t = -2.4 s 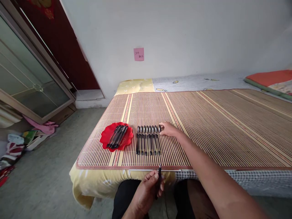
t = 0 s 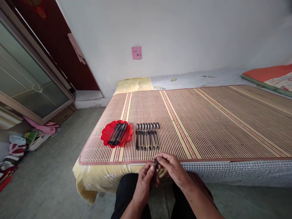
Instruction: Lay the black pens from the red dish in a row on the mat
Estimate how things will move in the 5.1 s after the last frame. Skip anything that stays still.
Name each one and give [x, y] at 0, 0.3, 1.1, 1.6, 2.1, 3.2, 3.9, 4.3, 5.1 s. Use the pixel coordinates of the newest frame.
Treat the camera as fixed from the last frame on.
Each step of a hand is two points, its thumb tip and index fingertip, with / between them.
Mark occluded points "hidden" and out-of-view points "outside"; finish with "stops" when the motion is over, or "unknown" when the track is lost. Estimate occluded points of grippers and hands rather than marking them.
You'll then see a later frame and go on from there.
black pen barrel: [155, 173] [155, 176] [155, 176] [158, 173] [159, 179] [152, 169] [158, 172] [164, 143] [161, 140]
thin pen refill: hidden hidden hidden hidden [184, 146] [162, 163] [161, 167] [167, 141] hidden
left hand: [156, 166]/[157, 170] [154, 165]/[160, 175] [155, 165]/[159, 174] [157, 167]/[160, 175] [161, 171]/[160, 180] [159, 170]/[155, 176] [157, 171]/[161, 175] [161, 171]/[165, 177] [164, 171]/[167, 181]
right hand: [156, 157]/[154, 161] [157, 157]/[152, 161] [159, 157]/[156, 160] [162, 155]/[160, 157] [190, 138]/[189, 137] [166, 152]/[164, 154] [157, 157]/[158, 159] [162, 130]/[163, 132] [163, 149]/[162, 138]

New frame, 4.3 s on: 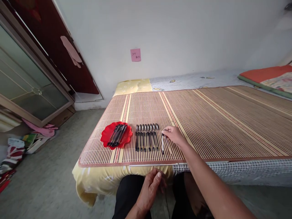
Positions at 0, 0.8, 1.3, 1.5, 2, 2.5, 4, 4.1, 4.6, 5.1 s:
left hand: [160, 172]/[165, 178] [164, 172]/[167, 181] stops
right hand: [161, 131]/[163, 133] [163, 150]/[162, 139] [162, 153]/[158, 141] [162, 151]/[157, 141] [162, 150]/[158, 141] [161, 150]/[158, 141] [166, 149]/[161, 144] stops

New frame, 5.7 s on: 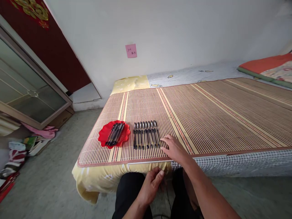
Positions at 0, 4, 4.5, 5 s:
left hand: [164, 170]/[164, 179] [118, 132]/[117, 130] [119, 132]/[117, 131] [142, 128]/[140, 128]

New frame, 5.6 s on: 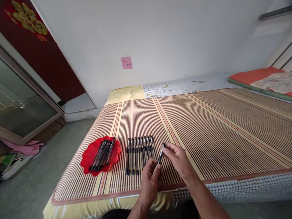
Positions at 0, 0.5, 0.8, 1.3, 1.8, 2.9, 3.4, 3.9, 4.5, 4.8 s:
black pen barrel: [159, 163] [163, 173] [164, 174] [164, 175] [163, 174] [162, 174] [153, 168] stops
clear and black pen cap: [163, 148] [157, 137] [158, 139] [158, 138] [156, 139] stops
left hand: [161, 163]/[158, 167] [165, 171]/[164, 177] [166, 173]/[165, 178] [167, 173]/[165, 178] [166, 172]/[164, 177] [166, 172]/[164, 178] [158, 166]/[154, 167] [152, 164]/[157, 168] [155, 164]/[157, 172] [157, 166]/[155, 170]
right hand: [162, 146]/[162, 150] [156, 137]/[155, 134] [159, 137]/[155, 134] [159, 144]/[153, 135] [157, 144]/[152, 135] [157, 144]/[151, 134] [155, 148]/[154, 151] [154, 151]/[152, 154] [154, 153]/[153, 157] [155, 154]/[151, 156]

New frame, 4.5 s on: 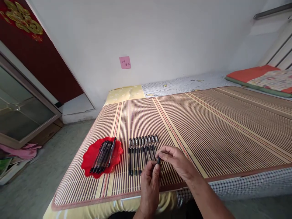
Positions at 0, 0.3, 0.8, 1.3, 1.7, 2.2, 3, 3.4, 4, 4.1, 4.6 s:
black pen barrel: [158, 170] [158, 169] [159, 172] [165, 173] [158, 169] [167, 162] [163, 157] [165, 158] [162, 157] stops
thin pen refill: hidden hidden hidden [176, 148] [176, 154] [176, 162] [168, 157] [169, 158] hidden hidden hidden
left hand: [159, 163]/[160, 172] [161, 165]/[159, 170] [160, 163]/[162, 172] [167, 168]/[167, 179] [159, 163]/[161, 173] [153, 162]/[156, 163] [149, 161]/[153, 161] [151, 162]/[154, 162] [167, 177]/[172, 166] [168, 177]/[173, 166] [170, 178]/[176, 170]
right hand: [157, 153]/[156, 156] [158, 154]/[154, 156] [159, 155]/[155, 155] [181, 136]/[178, 134] [159, 160]/[161, 164] [165, 149]/[170, 154] [162, 146]/[163, 147] [166, 153]/[165, 152] [165, 152]/[162, 151] [166, 153]/[164, 153] [167, 153]/[165, 154]

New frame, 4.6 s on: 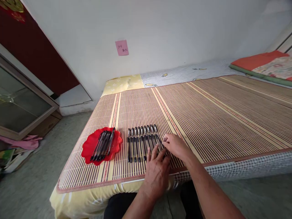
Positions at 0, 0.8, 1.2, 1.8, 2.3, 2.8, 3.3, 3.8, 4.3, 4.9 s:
left hand: [167, 163]/[173, 156] [170, 165]/[173, 157] [169, 165]/[173, 158] [170, 165]/[174, 161] [170, 166]/[174, 161] [168, 167]/[175, 162] [167, 166]/[174, 158] [166, 166]/[171, 157] stops
right hand: [165, 142]/[163, 142] [163, 137]/[157, 134] [163, 136]/[158, 134] [162, 136]/[160, 135] [162, 136]/[161, 134] [162, 137]/[163, 136] [164, 136]/[164, 134] [158, 136]/[157, 134] [161, 136]/[159, 136] [163, 140]/[164, 141]

